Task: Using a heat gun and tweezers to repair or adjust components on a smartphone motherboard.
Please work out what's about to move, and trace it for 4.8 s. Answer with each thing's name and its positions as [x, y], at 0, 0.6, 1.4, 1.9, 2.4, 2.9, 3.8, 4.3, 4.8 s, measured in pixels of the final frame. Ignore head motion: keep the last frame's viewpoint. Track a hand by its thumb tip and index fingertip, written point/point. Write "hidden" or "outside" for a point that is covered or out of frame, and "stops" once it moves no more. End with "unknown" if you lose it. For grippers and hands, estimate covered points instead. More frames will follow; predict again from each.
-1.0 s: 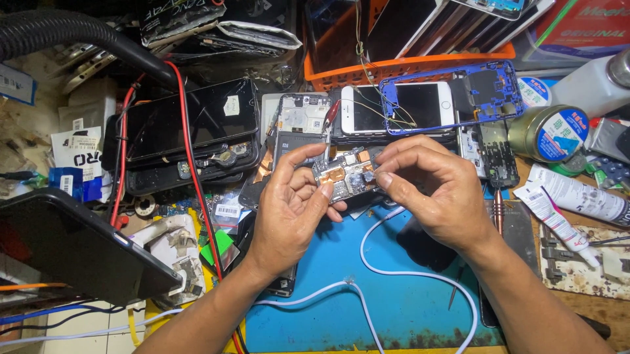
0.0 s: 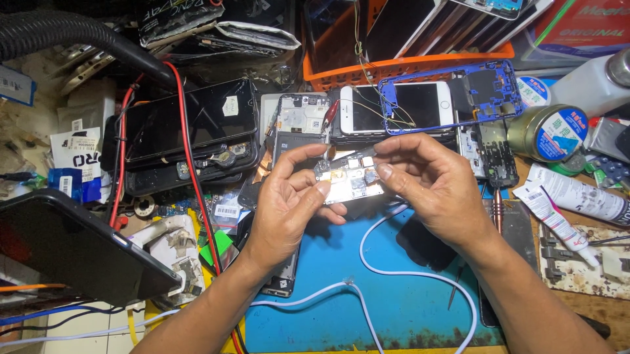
smartphone motherboard with copper shielding: [349, 179] [348, 177] [335, 182] [335, 182] [334, 182] [339, 178] [338, 178] [339, 182] [340, 183]
metal tweezers: hidden hidden hidden hidden hidden hidden [411, 183] [384, 198] [382, 202]
left hand: [328, 186]/[325, 148] [330, 188]/[322, 146] [338, 196]/[329, 156] [338, 196]/[327, 156] [336, 194]/[330, 156] [332, 189]/[327, 155] [330, 191]/[322, 152] [333, 192]/[324, 160] [334, 195]/[326, 164]
right hand: [380, 171]/[378, 151] [373, 185]/[369, 144] [364, 204]/[365, 181] [364, 203]/[366, 180] [361, 205]/[364, 184] [376, 182]/[369, 162] [408, 186]/[403, 176] [379, 209]/[382, 199] [377, 208]/[381, 208]

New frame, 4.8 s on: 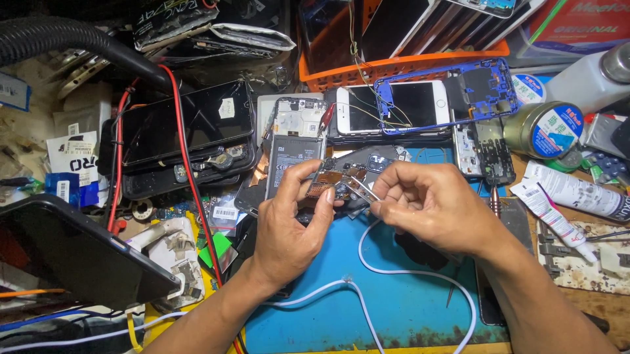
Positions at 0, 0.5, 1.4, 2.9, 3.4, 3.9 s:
metal tweezers: [379, 202] [381, 204] [405, 179] hidden hidden hidden
left hand: [331, 196]/[322, 164] [333, 199]/[324, 166] [325, 185]/[319, 148] [330, 191]/[321, 162] [328, 190]/[323, 166] [328, 189]/[325, 166]
right hand: [374, 208]/[378, 208] [373, 210]/[380, 210] [398, 178]/[405, 178] [375, 190]/[374, 186] [382, 185]/[381, 184] [380, 187]/[378, 185]

